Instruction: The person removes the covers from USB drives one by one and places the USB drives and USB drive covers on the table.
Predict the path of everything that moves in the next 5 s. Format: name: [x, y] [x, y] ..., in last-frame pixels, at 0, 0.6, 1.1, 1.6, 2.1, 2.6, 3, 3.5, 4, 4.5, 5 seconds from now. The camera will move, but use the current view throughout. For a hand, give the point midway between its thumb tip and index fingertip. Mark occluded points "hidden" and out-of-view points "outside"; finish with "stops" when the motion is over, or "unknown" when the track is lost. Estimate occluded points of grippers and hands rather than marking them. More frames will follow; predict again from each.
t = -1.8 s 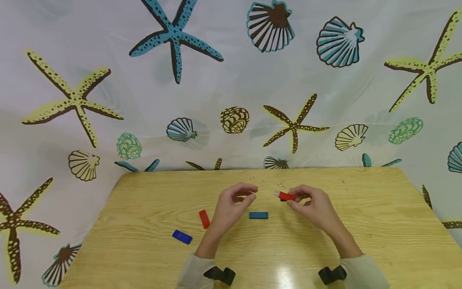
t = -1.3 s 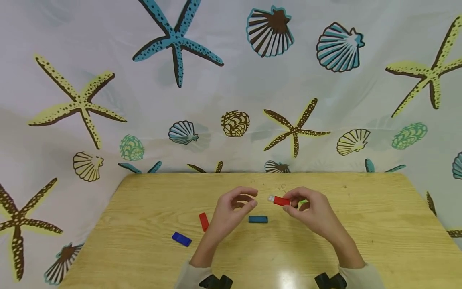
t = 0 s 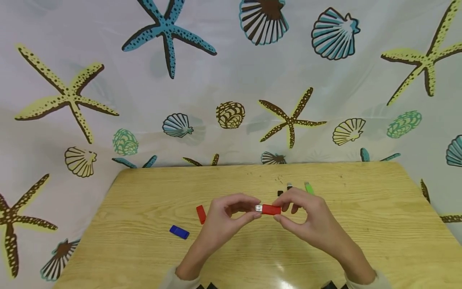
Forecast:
red USB drive: [270, 210] [269, 212] [268, 218] [267, 220] [266, 221] [280, 214] [292, 199] [284, 192] [274, 192] stops
clear USB cap: [258, 209] [258, 211] [256, 218] [255, 220] [254, 222] [240, 214] [228, 203] [226, 199] [223, 198] stops
left hand: [246, 202] [245, 205] [242, 210] [242, 212] [241, 214] [229, 208] [216, 196] [215, 193] [212, 192] stops
right hand: [258, 205] [255, 207] [255, 212] [255, 214] [255, 216] [266, 209] [278, 194] [268, 190] [259, 190] stops

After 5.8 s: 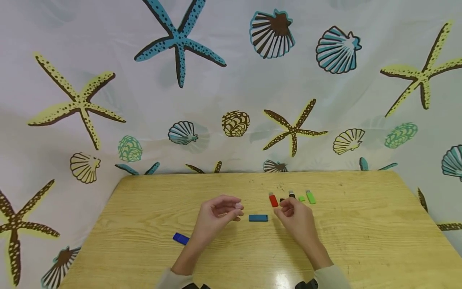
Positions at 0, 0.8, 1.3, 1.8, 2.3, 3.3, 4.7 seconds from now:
clear USB cap: [239, 207] [242, 211] [246, 212] [246, 207] [256, 201] [261, 202] hidden
teal USB drive: [260, 218] [260, 218] [260, 218] [260, 217] [260, 219] [278, 229] [274, 213]
teal USB cap: [252, 218] [252, 218] [252, 218] [252, 217] [252, 216] [270, 226] [264, 211]
left hand: [228, 200] [229, 202] [233, 202] [233, 197] [245, 193] [248, 192] [251, 204]
right hand: [261, 202] [255, 212] [254, 212] [249, 210] [249, 213] [264, 222] [261, 209]

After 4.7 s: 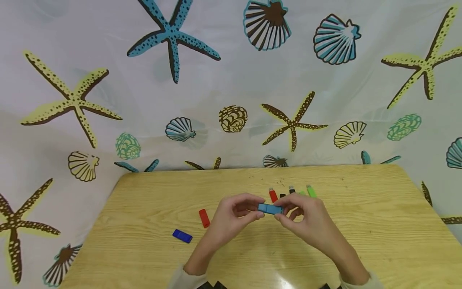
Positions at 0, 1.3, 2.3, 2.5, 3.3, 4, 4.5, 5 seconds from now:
teal USB drive: [272, 210] [271, 215] [273, 218] [273, 219] [273, 222] [291, 207] [269, 203] [256, 198]
teal USB cap: [262, 207] [259, 214] [261, 217] [262, 218] [261, 221] [237, 204] [226, 196] [221, 193]
left hand: [249, 201] [247, 208] [248, 211] [247, 211] [246, 213] [225, 199] [216, 192] [212, 189]
right hand: [259, 205] [256, 212] [259, 213] [258, 214] [261, 215] [275, 202] [257, 199] [243, 195]

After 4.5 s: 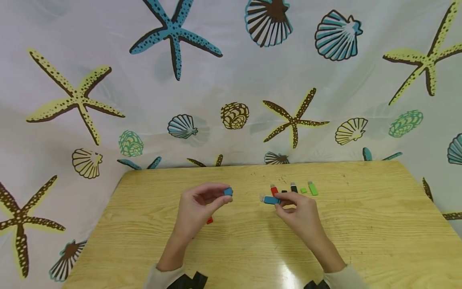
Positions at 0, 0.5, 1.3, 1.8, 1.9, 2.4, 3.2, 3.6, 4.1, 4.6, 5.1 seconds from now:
teal USB drive: [271, 200] [257, 195] stops
teal USB cap: [228, 192] [223, 190] [220, 189] [224, 192] [227, 194] [237, 200] [244, 197] stops
left hand: [218, 188] [214, 186] [211, 185] [215, 188] [218, 190] [227, 195] [233, 191] [229, 188] [207, 186] [183, 191] [178, 197]
right hand: [258, 196] [245, 192] [239, 194] [240, 194] [240, 194] [248, 196] [251, 208] [243, 212] [221, 211] [200, 208] [200, 208]

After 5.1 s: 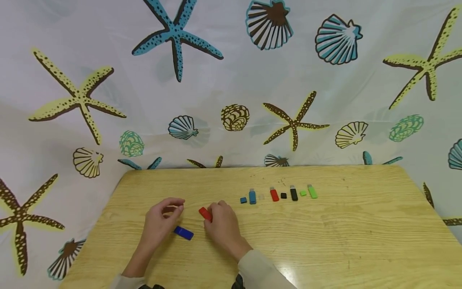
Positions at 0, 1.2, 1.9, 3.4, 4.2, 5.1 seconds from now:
red USB drive: [206, 214] [234, 212] [253, 213] [279, 208] [279, 212] [279, 213]
red USB cap: [202, 210] [227, 207] [244, 209] [267, 208] [266, 213] [265, 213]
left hand: [177, 197] [215, 197] [233, 202] [255, 201] unknown
right hand: [199, 209] [222, 206] [239, 207] [263, 205] [263, 209] [264, 209]

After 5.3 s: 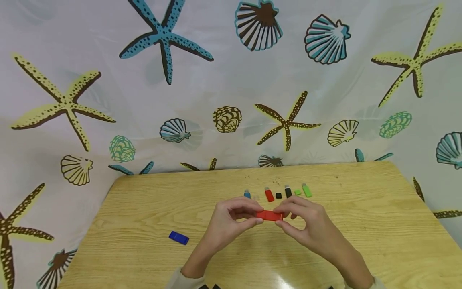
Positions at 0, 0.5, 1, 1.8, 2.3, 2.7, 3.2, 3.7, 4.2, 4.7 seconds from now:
red USB drive: [271, 216] [271, 217] [295, 206] [323, 190] stops
red USB cap: [260, 214] [260, 215] [230, 198] [230, 195] [234, 197] [237, 198] [254, 206] [277, 202] [307, 194] [316, 189]
left hand: [248, 207] [247, 208] [223, 194] [221, 191] [224, 192] [225, 192] [242, 198] [263, 196] [288, 188] [297, 184]
right hand: [259, 211] [259, 212] [279, 201] [303, 188] [305, 185] [303, 185] [303, 186] [303, 187] [311, 195] [314, 202]

